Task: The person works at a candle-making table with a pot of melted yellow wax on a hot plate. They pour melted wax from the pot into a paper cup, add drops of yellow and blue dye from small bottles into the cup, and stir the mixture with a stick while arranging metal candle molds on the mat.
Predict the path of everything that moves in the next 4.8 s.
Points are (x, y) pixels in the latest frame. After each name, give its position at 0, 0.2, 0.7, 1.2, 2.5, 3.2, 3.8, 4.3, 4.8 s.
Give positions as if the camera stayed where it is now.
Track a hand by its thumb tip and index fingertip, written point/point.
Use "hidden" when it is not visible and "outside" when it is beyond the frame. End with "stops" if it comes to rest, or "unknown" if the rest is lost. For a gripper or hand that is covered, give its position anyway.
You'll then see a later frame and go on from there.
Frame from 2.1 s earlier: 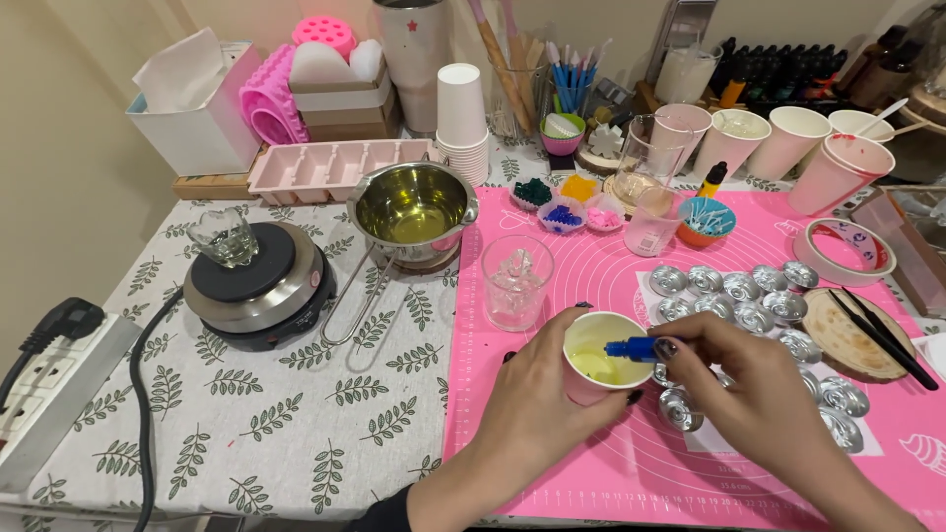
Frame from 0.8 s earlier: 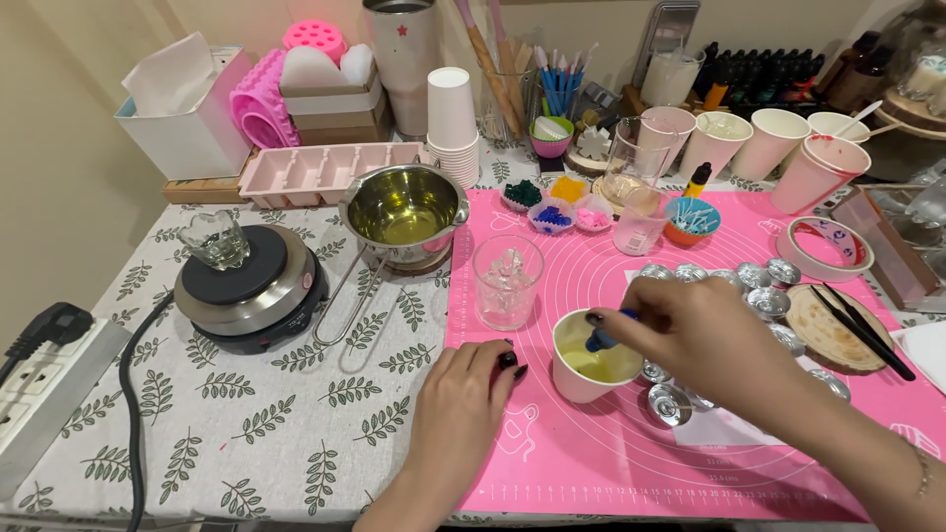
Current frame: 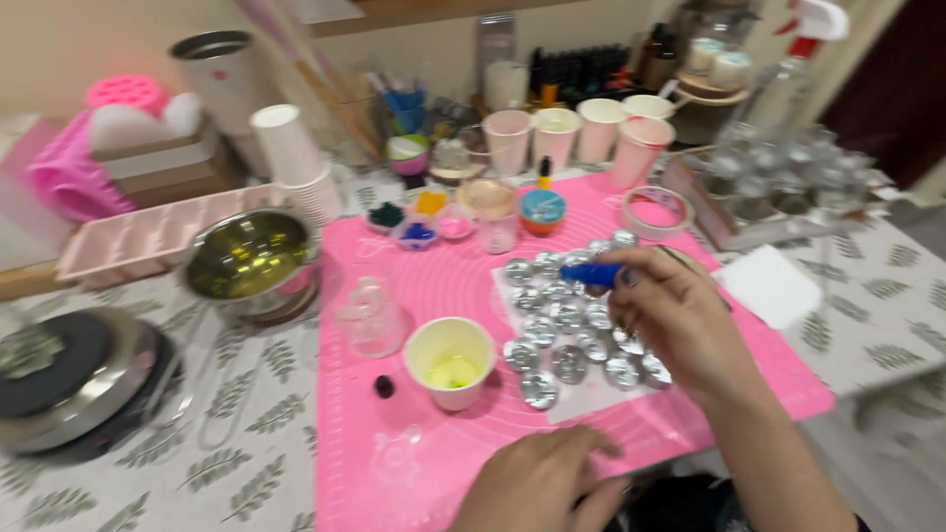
blue dye bottle: (596, 275) (762, 254) (782, 300) (823, 280) (452, 323) (445, 336) (481, 303) (524, 300) (561, 181)
small black bottle cap: (384, 386) (384, 386) (384, 386) (384, 386) (382, 337) (368, 345) (448, 293) (494, 274) (568, 164)
left hand: (616, 490)/(607, 452) (729, 429)/(706, 369) (783, 421)/(725, 333) (795, 422)/(780, 328) (384, 340)/(388, 311) (407, 333)/(415, 249) (447, 296)/(411, 235) (473, 299)/(446, 221) (479, 394)/(398, 299)
right hand: (624, 292)/(605, 272) (773, 268)/(756, 251) (780, 307)/(790, 314) (818, 292)/(819, 297) (512, 317)/(494, 291) (482, 346)/(473, 322) (506, 316)/(493, 294) (552, 292)/(518, 286) (565, 188)/(575, 177)

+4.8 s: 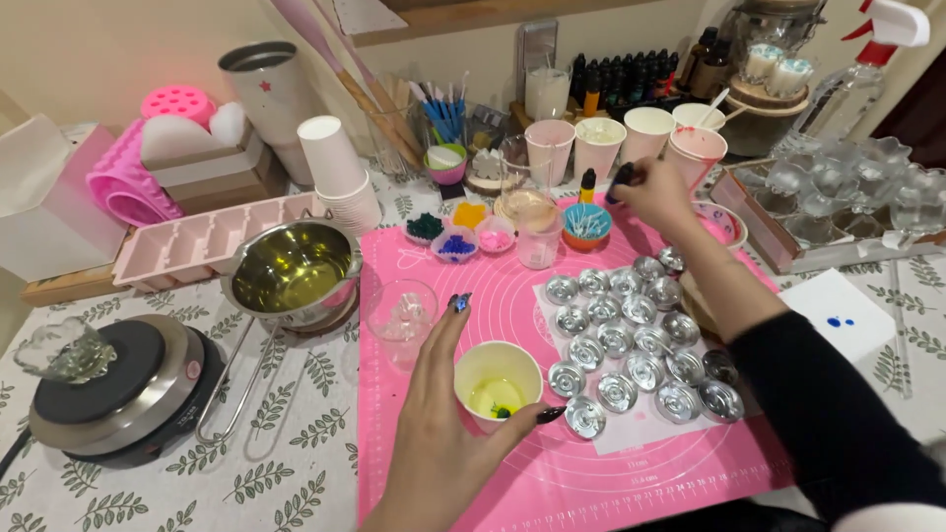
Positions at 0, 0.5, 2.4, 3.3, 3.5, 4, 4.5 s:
paper cup with melted wax: (498, 386) (490, 386) (506, 368) (517, 372) stops
clear stirring rod: hidden hidden hidden (632, 361) (590, 384) (582, 383) (576, 378)
left hand: (538, 416)/(457, 315) (531, 413)/(462, 314) (538, 402)/(499, 331) (540, 409)/(502, 327) stops
right hand: (615, 196)/(625, 184) (793, 218)/(806, 211) unknown

